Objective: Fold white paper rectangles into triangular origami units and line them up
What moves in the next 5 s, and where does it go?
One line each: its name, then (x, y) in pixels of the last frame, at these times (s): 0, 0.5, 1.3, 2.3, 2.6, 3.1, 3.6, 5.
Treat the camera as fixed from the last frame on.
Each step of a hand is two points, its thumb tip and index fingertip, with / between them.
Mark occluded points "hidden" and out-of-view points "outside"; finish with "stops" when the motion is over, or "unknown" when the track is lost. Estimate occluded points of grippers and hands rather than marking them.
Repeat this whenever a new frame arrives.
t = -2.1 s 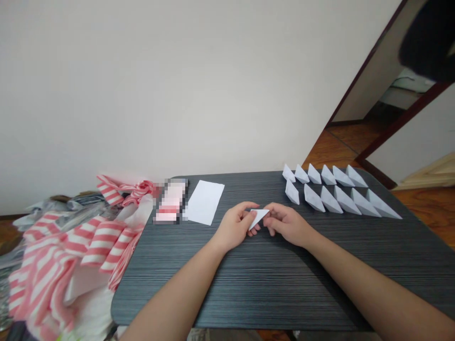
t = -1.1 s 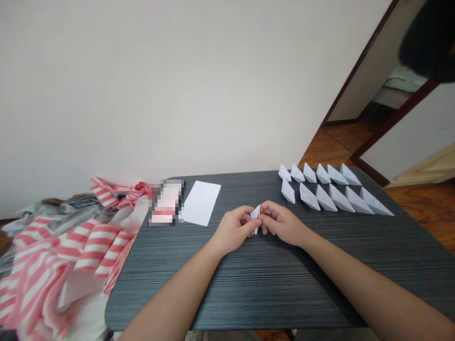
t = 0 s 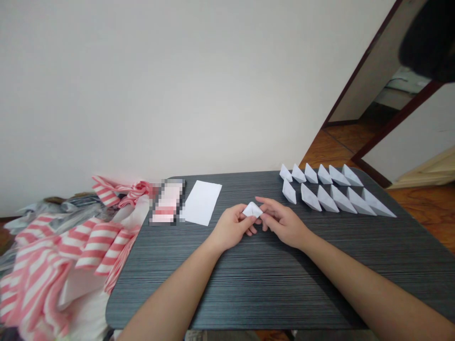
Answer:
white folded paper boat: (252, 210) (255, 213) (259, 224) (259, 225) (257, 224) (257, 226) (256, 225) (252, 209)
left hand: (258, 217)/(258, 217) (259, 219)/(260, 224) (261, 223)/(263, 231) (257, 216)/(258, 227) (255, 215)/(258, 226) (257, 218)/(258, 224) (255, 214)/(257, 222) (239, 200)/(238, 203)
right hand: (263, 217)/(255, 201) (261, 216)/(260, 218) (260, 218)/(261, 221) (260, 216)/(261, 221) (261, 216)/(263, 224) (260, 217)/(263, 225) (260, 216)/(263, 225) (268, 205)/(268, 213)

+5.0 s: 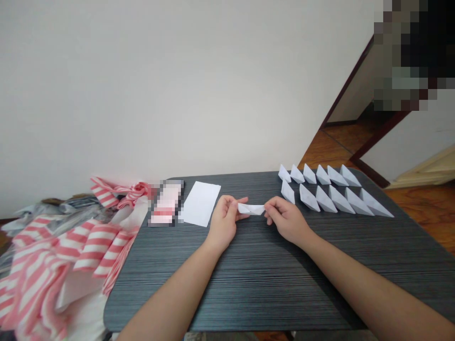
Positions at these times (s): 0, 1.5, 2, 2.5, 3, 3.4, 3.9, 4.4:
left hand: (238, 200)/(237, 204) (251, 211)/(249, 209) (255, 216)/(254, 213) (256, 217)/(255, 219) (256, 218)/(257, 224) (256, 217)/(256, 222) (252, 212)/(253, 218) (254, 215)/(257, 219)
right hand: (267, 206)/(267, 213) (265, 210)/(262, 215) (262, 213)/(265, 219) (260, 217)/(261, 226) (260, 219)/(260, 225) (260, 217)/(262, 224) (263, 212)/(266, 219) (264, 213)/(267, 221)

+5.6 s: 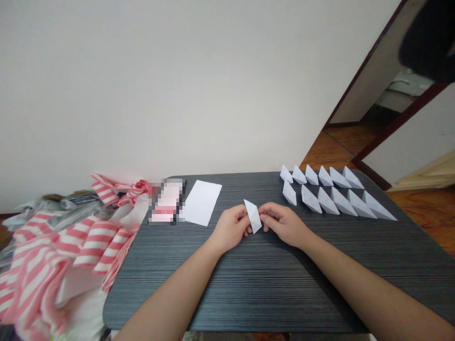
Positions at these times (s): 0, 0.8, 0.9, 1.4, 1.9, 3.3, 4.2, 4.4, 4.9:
white folded paper boat: (253, 216) (253, 216) (253, 216) (253, 213) (252, 212) (251, 211) (252, 206) (255, 212) (256, 214)
left hand: (253, 216)/(257, 219) (253, 217)/(257, 219) (253, 218)/(257, 218) (253, 218)/(258, 217) (252, 218)/(256, 216) (254, 218)/(257, 213) (253, 213)/(256, 206) (250, 212)/(255, 210) (251, 215)/(257, 213)
right hand: (262, 217)/(257, 217) (262, 218)/(258, 219) (261, 219)/(257, 218) (263, 217)/(260, 217) (262, 216)/(257, 219) (261, 218)/(255, 217) (262, 217)/(255, 216) (264, 214)/(264, 220) (265, 212)/(259, 206)

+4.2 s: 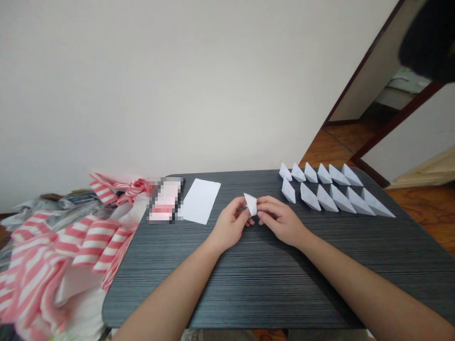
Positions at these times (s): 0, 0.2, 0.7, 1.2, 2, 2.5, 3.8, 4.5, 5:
white folded paper boat: (251, 204) (253, 210) (255, 212) (252, 210) (251, 206) (363, 204) (411, 239) stops
left hand: (251, 211)/(255, 204) (249, 210)/(254, 208) (250, 213)/(255, 211) (244, 205)/(248, 200) (240, 200)/(238, 189) (249, 207)/(249, 202) (250, 211)/(250, 206) stops
right hand: (261, 215)/(254, 214) (263, 212)/(262, 218) (264, 210)/(258, 204) (264, 215)/(260, 212) (266, 213)/(260, 210) (388, 223)/(382, 210) (431, 260)/(441, 250) (432, 263)/(430, 251) (431, 259)/(424, 252)

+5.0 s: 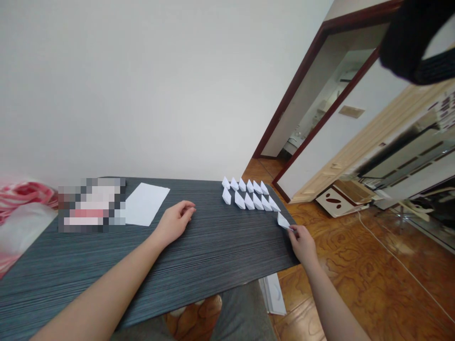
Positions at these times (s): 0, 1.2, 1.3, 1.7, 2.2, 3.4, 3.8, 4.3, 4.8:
white paper sheet: hidden hidden hidden (180, 186) (195, 204) (195, 211) (195, 203) (194, 208) (195, 207)
white paper sheet: (144, 204) (142, 203) (144, 204) (179, 185) (195, 203) (195, 210) (195, 202) (193, 207) (189, 203)
left hand: (195, 209)/(196, 207) (162, 204)/(159, 205) (162, 205)/(160, 206) (170, 190)/(175, 189) (183, 198)/(188, 203) (180, 203)/(185, 200) (178, 196)/(185, 197) (183, 201)/(184, 207) (178, 198)/(178, 206)
right hand: (290, 231)/(289, 229) (197, 208)/(191, 207) (197, 207)/(193, 208) (200, 204)/(195, 196) (201, 203)/(200, 209) (209, 201)/(203, 201) (207, 201)/(205, 204) (205, 202)/(208, 209) (207, 200)/(208, 208)

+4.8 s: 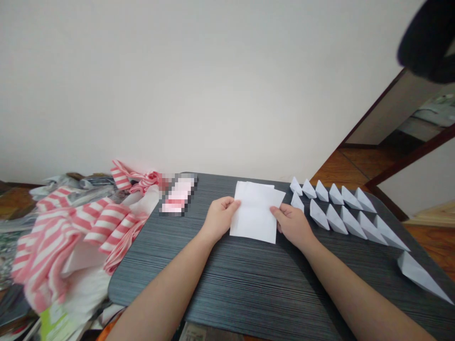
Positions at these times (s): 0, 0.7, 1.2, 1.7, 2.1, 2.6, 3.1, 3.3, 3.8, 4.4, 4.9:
white paper sheet: (257, 214) (260, 212) (261, 213) (259, 220) (258, 216) (262, 211) (261, 210) (261, 210) (262, 221) (264, 231) (268, 240)
white paper sheet: (252, 209) (222, 199) (216, 198) stops
left hand: (239, 201)/(239, 210) (237, 209)/(238, 200) (248, 208)/(251, 206) (243, 203)/(246, 200) (249, 210)/(246, 200) (250, 210)/(250, 215) (250, 210)/(250, 213) (249, 210)/(250, 213) (251, 219)/(250, 225) (252, 224)/(249, 232) (255, 230)/(250, 238)
right hand: (273, 207)/(274, 218) (273, 208)/(268, 210) (274, 208)/(267, 207) (277, 214)/(266, 212) (274, 211)/(266, 209) (274, 209)/(274, 212) (272, 211)/(271, 207) (270, 212)/(271, 206) (270, 214)/(265, 211) (267, 218)/(264, 223) (263, 220)/(260, 227)

